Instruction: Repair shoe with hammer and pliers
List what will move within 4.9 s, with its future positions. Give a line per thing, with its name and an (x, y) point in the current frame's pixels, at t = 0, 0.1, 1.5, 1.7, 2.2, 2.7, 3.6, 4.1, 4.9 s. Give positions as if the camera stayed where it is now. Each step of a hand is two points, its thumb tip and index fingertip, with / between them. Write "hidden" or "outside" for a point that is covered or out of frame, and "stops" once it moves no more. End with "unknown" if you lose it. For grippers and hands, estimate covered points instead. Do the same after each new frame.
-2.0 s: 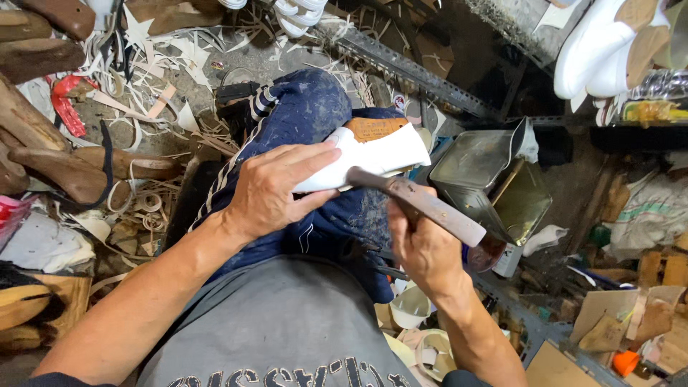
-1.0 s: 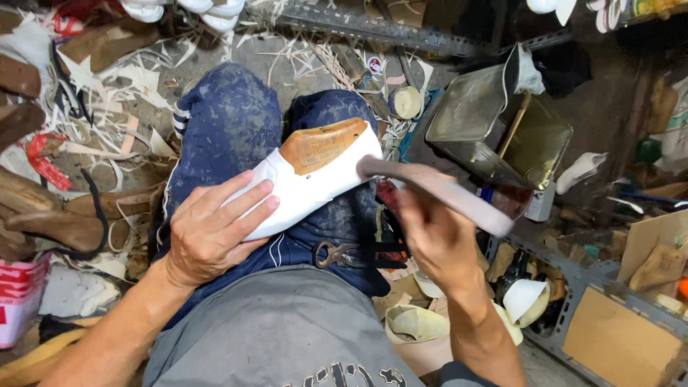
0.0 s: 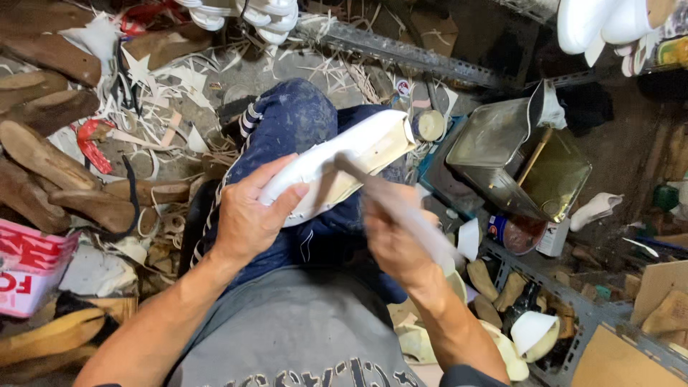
white shoe on wooden last: (335, 163) (335, 169) (361, 225) (366, 226) (352, 187) (325, 170) (339, 188) (347, 189) (332, 192)
wooden-handled cobbler's hammer: (392, 210) (380, 208) outside stops
left hand: (303, 191)/(292, 161) (302, 192)/(292, 162) (349, 269)/(308, 229) (340, 270)/(286, 238) (332, 233)/(315, 168) (312, 210)/(298, 165) (324, 219)/(318, 196) (322, 194)/(312, 181) (310, 195)/(293, 167)
right hand: (378, 201)/(379, 190) (356, 206)/(358, 197) (407, 185)/(406, 163) (403, 193)/(404, 172) (378, 213)/(408, 177) (346, 184)/(346, 177) (334, 202)/(341, 193) (334, 194)/(345, 181) (376, 72)/(375, 34)

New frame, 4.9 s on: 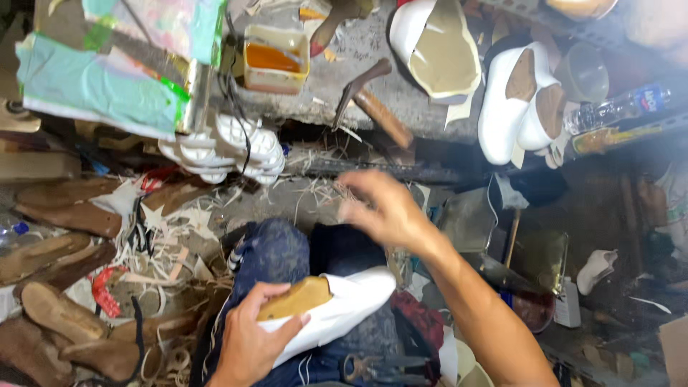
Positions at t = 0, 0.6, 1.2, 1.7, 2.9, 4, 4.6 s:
white shoe on wooden last: (325, 310) (325, 299) (332, 312) (332, 307) (329, 296) stops
wooden-handled cobbler's hammer: (371, 105) (331, 97) (336, 111) (336, 111) hidden hidden hidden
left hand: (305, 317)/(288, 291) (294, 318)/(270, 278) (270, 314)/(270, 293) (268, 308)/(270, 289) (320, 313)/(292, 272) (324, 320)/(303, 281) (324, 317)/(303, 281)
right hand: (345, 213)/(341, 183) (334, 110)/(338, 93) (412, 98)/(405, 89) (394, 82)/(394, 75) (361, 316)/(358, 323) (351, 306)/(349, 311) (349, 306)/(347, 311)

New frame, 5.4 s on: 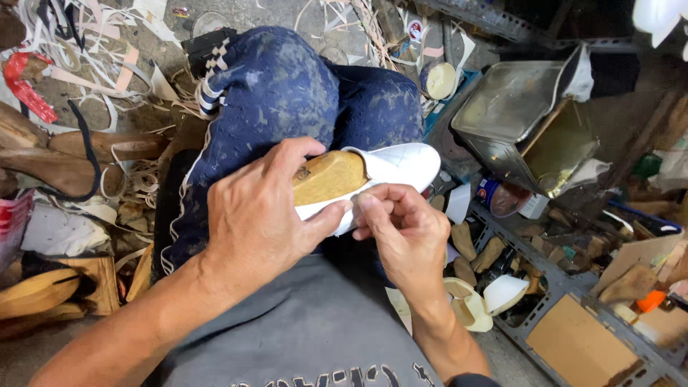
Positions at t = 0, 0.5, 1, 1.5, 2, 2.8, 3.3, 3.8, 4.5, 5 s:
white shoe on wooden last: (355, 183) (344, 184) (339, 187) (347, 186) (345, 185) (337, 181) (324, 183) (399, 292) (389, 321) (368, 152)
wooden-handled cobbler's hammer: hidden hidden hidden (421, 239) (429, 226) (431, 225) outside outside stops
dark metal pliers: hidden (379, 243) (379, 243) (379, 243) (379, 243) (379, 243) (379, 243) (379, 243) (366, 240) (347, 247)
left hand: (336, 206)/(317, 153) (331, 186)/(296, 129) (332, 186)/(299, 130) (335, 186)/(305, 131) (333, 186)/(303, 130) (332, 184)/(297, 122) (278, 230)/(248, 173) (381, 312)/(401, 290) (387, 344)/(407, 285) (307, 182)/(296, 133)

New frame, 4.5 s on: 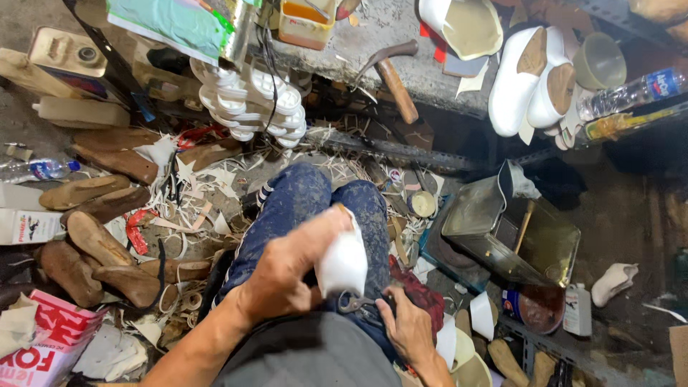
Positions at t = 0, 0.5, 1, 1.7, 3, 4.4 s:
white shoe on wooden last: (341, 253) (339, 199) (340, 187) (342, 191) (347, 190) (349, 202)
dark metal pliers: (368, 309) (343, 291) (343, 254) (343, 245) (340, 265) (358, 258)
left hand: (346, 280)/(342, 220) (306, 221)/(298, 188) (314, 206)/(316, 181) (316, 210)/(321, 187) (317, 213)/(322, 180) (322, 226)/(339, 201)
right hand: (380, 302)/(386, 294) (354, 306)/(346, 297) (337, 270)/(330, 279) (339, 261)/(337, 257) (351, 287)/(343, 259) (356, 270)/(355, 279)

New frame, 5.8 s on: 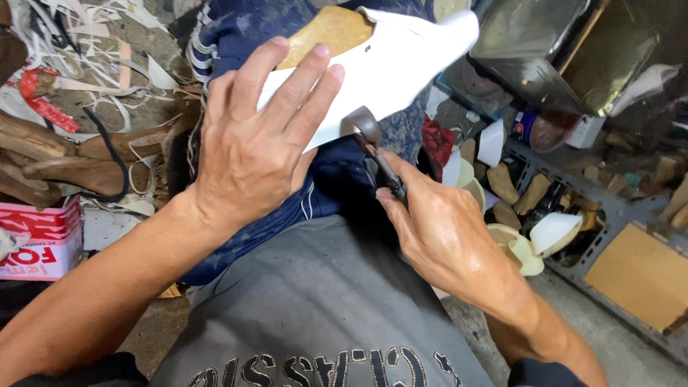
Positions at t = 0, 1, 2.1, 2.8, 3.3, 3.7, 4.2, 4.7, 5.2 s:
white shoe on wooden last: (360, 67) (355, 52) (353, 44) (370, 65) (361, 63) (381, 65) (368, 71) (373, 73) (366, 77)
dark metal pliers: (376, 156) (365, 142) (342, 127) (355, 161) (374, 135) (386, 147) (391, 134) (396, 122) (390, 127)
left hand: (311, 118)/(337, 70) (295, 115)/(322, 41) (299, 140)/(316, 31) (336, 102)/(329, 30) (313, 110)/(308, 58) (327, 121)/(328, 30) (332, 125)/(356, 66) (327, 116)/(346, 53) (334, 140)/(357, 71)
right hand: (382, 196)/(380, 154) (367, 180)/(360, 159) (342, 159)/(339, 135) (362, 205)/(353, 150) (371, 172)/(393, 143) (392, 179)/(392, 157) (425, 173)/(420, 132) (422, 156)/(414, 121) (412, 148)/(410, 124)

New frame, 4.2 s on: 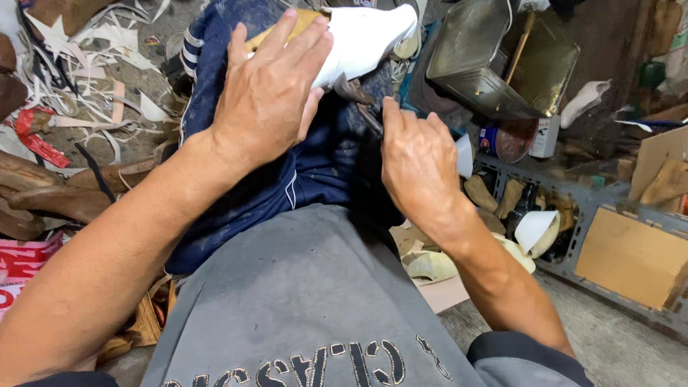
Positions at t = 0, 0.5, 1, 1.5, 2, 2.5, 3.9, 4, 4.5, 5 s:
white shoe on wooden last: (339, 43) (342, 42) (337, 51) (338, 37) (345, 24) (339, 26) (345, 33) (351, 33) (343, 40) (333, 48)
dark metal pliers: (364, 105) (368, 99) (364, 114) (361, 101) (380, 106) (395, 62) (388, 91) (385, 88) (380, 93) (370, 107)
left hand: (313, 96)/(328, 36) (309, 85)/(320, 26) (317, 113)/(330, 44) (333, 87)/(319, 14) (333, 69)/outside (319, 73)/outside (324, 77)/(330, 1) (330, 76)/(335, 2) (331, 85)/(333, 8) (311, 69)/(336, 16)
right hand: (398, 136)/(388, 100) (394, 127)/(382, 94) (386, 131)/(381, 109) (380, 129)/(379, 105) (392, 125)/(395, 125) (402, 86)/(409, 97) (401, 126)/(394, 90) (401, 126)/(397, 83) (390, 121)/(390, 103) (377, 124)/(380, 104)

